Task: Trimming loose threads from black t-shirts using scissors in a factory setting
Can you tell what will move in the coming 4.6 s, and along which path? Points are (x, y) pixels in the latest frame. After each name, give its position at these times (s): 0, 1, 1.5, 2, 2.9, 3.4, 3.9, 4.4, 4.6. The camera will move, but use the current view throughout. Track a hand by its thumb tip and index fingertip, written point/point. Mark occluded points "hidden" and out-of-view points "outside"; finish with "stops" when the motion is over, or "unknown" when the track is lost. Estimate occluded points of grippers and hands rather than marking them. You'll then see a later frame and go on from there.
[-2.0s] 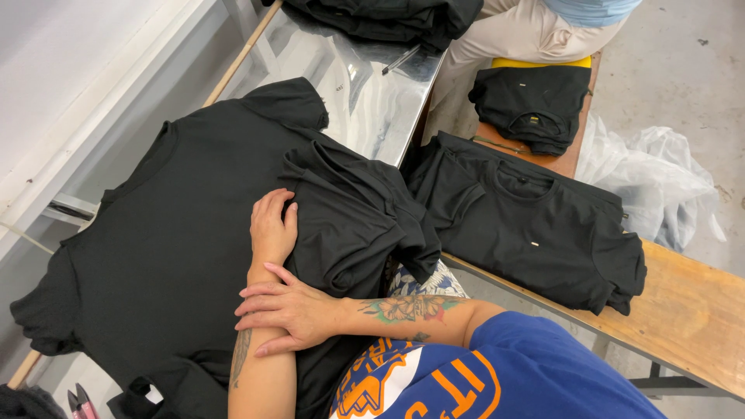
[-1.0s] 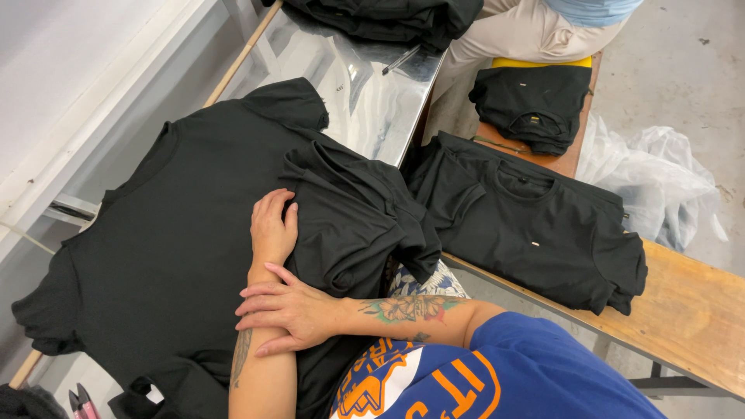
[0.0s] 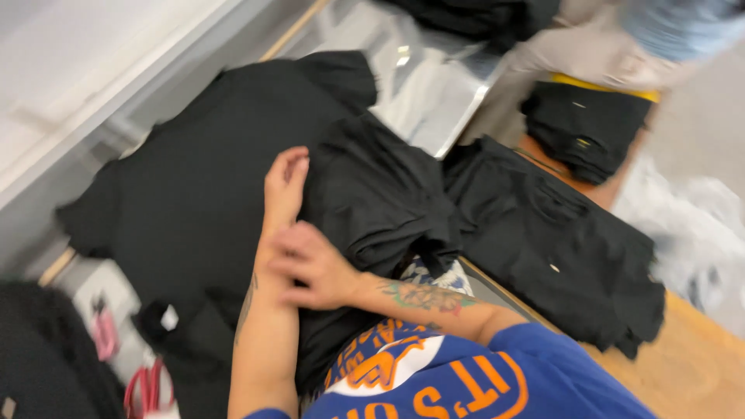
black t-shirt: (372, 209) (358, 212) (313, 222) (343, 194) (322, 185) (311, 187) (328, 183) (348, 180) (352, 183)
left hand: (304, 160)/(305, 150) (357, 221)/(355, 210) (272, 263)/(253, 245) (218, 261)/(175, 254) (138, 238)/(138, 239) (97, 260)/(97, 255) (270, 237)/(269, 206) (329, 270)/(309, 246) (317, 293)/(319, 291)
right hand: (277, 302)/(268, 267) (376, 146)/(380, 149) (364, 213)/(383, 159) (433, 81)/(436, 69) (254, 184)/(249, 166) (243, 226)/(237, 181) (278, 159)/(270, 149) (360, 210)/(353, 206) (381, 215)/(377, 213)

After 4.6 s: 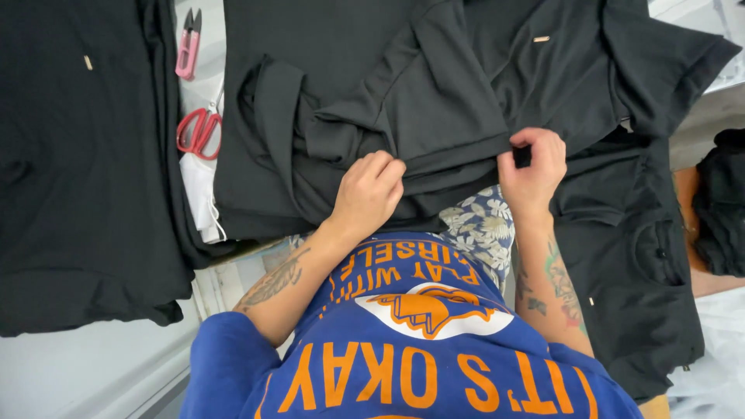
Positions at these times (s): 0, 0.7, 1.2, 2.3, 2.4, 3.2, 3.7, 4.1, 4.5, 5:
black t-shirt: (506, 87) (508, 91) (511, 76) (451, 104) (457, 101) (420, 85) (431, 91) (420, 88) (404, 87) (402, 97)
left hand: (398, 172)/(401, 172) (395, 148)/(397, 138) (344, 87)/(338, 49) (167, 52)/(188, 56) (148, 75)/(142, 59) (400, 117)/(405, 104) (422, 136)/(430, 127) (374, 81)/(381, 70) (347, 69)/(353, 58) (443, 169)/(435, 145)
right hand: (514, 144)/(514, 139) (522, 135)/(519, 128) (506, 106)/(506, 85) (603, 100)/(612, 93) (666, 118)/(715, 127) (442, 174)/(460, 144) (550, 128)/(548, 121) (523, 120)/(514, 85) (456, 152)/(459, 113) (459, 136)/(457, 111)

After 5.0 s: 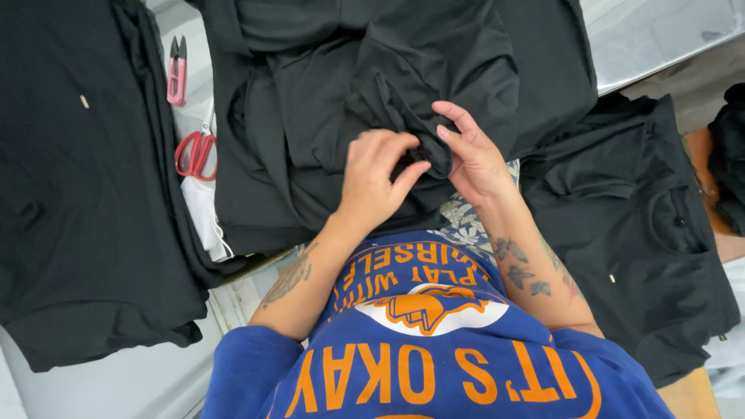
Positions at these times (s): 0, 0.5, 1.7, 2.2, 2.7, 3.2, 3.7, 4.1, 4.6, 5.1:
red-handled scissors: (203, 140) (203, 140) (330, 139) (387, 166) (409, 164) (409, 163) (357, 159) (414, 161) stops
left hand: (428, 166)/(418, 144) (400, 189)/(403, 186) (338, 160)/(325, 129) (374, 182)/(378, 154) (389, 178)/(396, 153) (394, 179)/(397, 158) (350, 178)/(347, 151) (395, 179)/(400, 153) (400, 176)/(402, 153) (399, 184)/(402, 152)
right hand: (444, 130)/(439, 106) (456, 126)/(446, 107) (427, 165)/(447, 144) (454, 142)/(455, 143) (449, 145)/(452, 145) (457, 139)/(459, 141) (467, 138)/(465, 142) (464, 142)/(462, 145) (522, 127)/(498, 135) (441, 153)/(444, 150)

